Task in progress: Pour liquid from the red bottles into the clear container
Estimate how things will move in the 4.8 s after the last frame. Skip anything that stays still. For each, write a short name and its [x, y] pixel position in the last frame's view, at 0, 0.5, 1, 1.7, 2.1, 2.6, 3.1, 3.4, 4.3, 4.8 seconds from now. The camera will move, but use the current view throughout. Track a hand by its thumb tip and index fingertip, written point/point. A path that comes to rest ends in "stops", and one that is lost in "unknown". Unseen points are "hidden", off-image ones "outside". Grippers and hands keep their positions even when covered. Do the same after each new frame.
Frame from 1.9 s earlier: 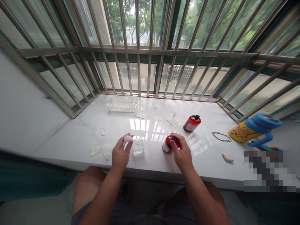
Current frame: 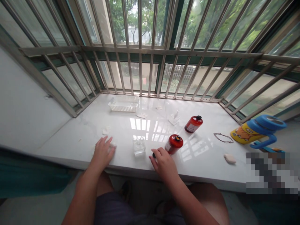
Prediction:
red bottle: [174, 144] [174, 144] [174, 144] [174, 144] [177, 144] [177, 155] [178, 156] [176, 155] stops
clear square container: [139, 148] [139, 148] [141, 147] [187, 162] [211, 153] [198, 154] [198, 155] [198, 154] [197, 152] [196, 152]
white pump top with tube: [113, 146] [121, 148] stops
left hand: [115, 147]/[114, 139] [141, 153]/[136, 136] [143, 157]/[139, 140] [170, 159]/[167, 134] [185, 156]/[179, 139] [186, 170]/[179, 148] [185, 172]/[179, 149] [185, 171]/[179, 149] [183, 170]/[177, 148] [182, 169]/[176, 148]
right hand: [151, 157]/[151, 151] [151, 166]/[149, 161] [153, 168]/[152, 161] [198, 163]/[184, 151] [221, 155]/[215, 146] [197, 156]/[205, 150] [192, 158]/[204, 150] [191, 158]/[203, 149] [189, 156]/[201, 146] [188, 157]/[200, 146]

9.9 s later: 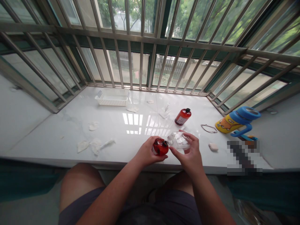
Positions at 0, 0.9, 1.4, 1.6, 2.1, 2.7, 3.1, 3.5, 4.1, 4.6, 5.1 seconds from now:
red bottle: [160, 147] [160, 147] [157, 144] [159, 145] [147, 138] [135, 127] stops
left hand: [167, 159]/[161, 140] [167, 159]/[161, 140] [164, 155]/[158, 139] [165, 156]/[159, 139] [154, 146]/[148, 131] [143, 131]/[134, 120] [130, 149]/[125, 154] [118, 137]/[112, 152] [122, 136]/[120, 154] [67, 147]/[78, 164] [94, 147]/[95, 148]
right hand: [171, 147]/[184, 135] [171, 147]/[183, 135] [169, 149]/[180, 136] [172, 146]/[183, 135] [182, 138]/[182, 136] [188, 138]/[186, 134] [185, 143]/[186, 142] [189, 146]/[189, 143] [186, 166]/[192, 179] [158, 180]/[164, 185] [157, 180]/[161, 185]

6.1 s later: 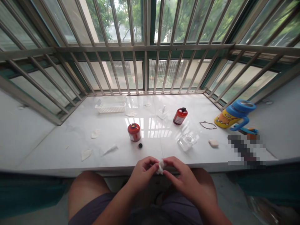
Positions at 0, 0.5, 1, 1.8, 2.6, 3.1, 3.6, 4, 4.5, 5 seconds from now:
small black bottle cap: [140, 146] [141, 146] [114, 142] [99, 145] stops
crumpled white tissue: [160, 166] [172, 155] [167, 150] [129, 155] [158, 127] [138, 153] [152, 148] [162, 134] [142, 165] [167, 137]
left hand: [160, 165]/[160, 166] [143, 149]/[144, 142] [116, 142]/[116, 139] [96, 145]/[94, 146] [94, 146]/[92, 147] stops
right hand: [165, 171]/[163, 163] [172, 156]/[173, 154] [168, 157]/[165, 149] [130, 168]/[126, 162] [160, 128]/[160, 128] [144, 159]/[138, 157] [156, 148]/[154, 147] [164, 136]/[162, 135] [148, 162]/[145, 160] [170, 137]/[169, 138]

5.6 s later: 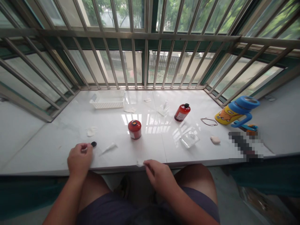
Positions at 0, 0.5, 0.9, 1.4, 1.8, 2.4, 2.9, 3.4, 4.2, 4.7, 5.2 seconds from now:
red bottle: [135, 129] [135, 129] [135, 129] [135, 129] [135, 129] [135, 129] [135, 129] [135, 129] [146, 142] [152, 147] [153, 145]
clear square container: [190, 139] [190, 139] [190, 139] [190, 139] [190, 139] [190, 139] [190, 139] [190, 139] [175, 141] [166, 141] [165, 140]
crumpled white tissue: [140, 164] [150, 120] [144, 155] [175, 140] [173, 140] [119, 154] [107, 138] stops
left hand: [89, 145]/[87, 146] [89, 145]/[87, 147] [89, 145]/[87, 147] [90, 145]/[88, 147] [89, 145]/[89, 148] [85, 147]/[86, 149] [86, 146]/[87, 149] [110, 140]/[105, 136] [153, 148]/[144, 136] [155, 153]/[149, 141] [156, 153]/[151, 141]
right hand: [147, 168]/[143, 165] [153, 122]/[151, 122] [152, 161]/[146, 160] [180, 142]/[178, 141] [175, 144]/[174, 141] [121, 154]/[119, 156] [116, 166]/[113, 169] [196, 154]/[204, 145] [171, 146]/[179, 135] [169, 145]/[168, 133] [173, 144]/[166, 134]

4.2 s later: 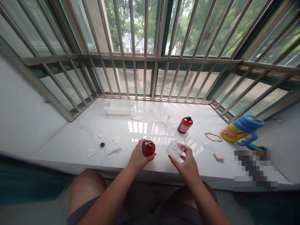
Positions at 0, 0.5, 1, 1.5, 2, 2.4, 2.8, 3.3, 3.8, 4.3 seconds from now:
red bottle: [149, 148] [153, 153] [155, 152] stops
clear square container: [175, 151] [165, 148] [165, 147] [165, 145] [164, 144] [163, 143] [163, 143] [164, 141] [163, 140] [164, 139]
left hand: [154, 154]/[147, 142] [155, 160]/[151, 147] stops
right hand: [171, 155]/[179, 145] [168, 153]/[168, 141] [173, 153]/[166, 141] [174, 153]/[164, 141] [173, 151]/[163, 140] [173, 150]/[163, 140] [172, 150]/[162, 140] [173, 149]/[162, 140] stops

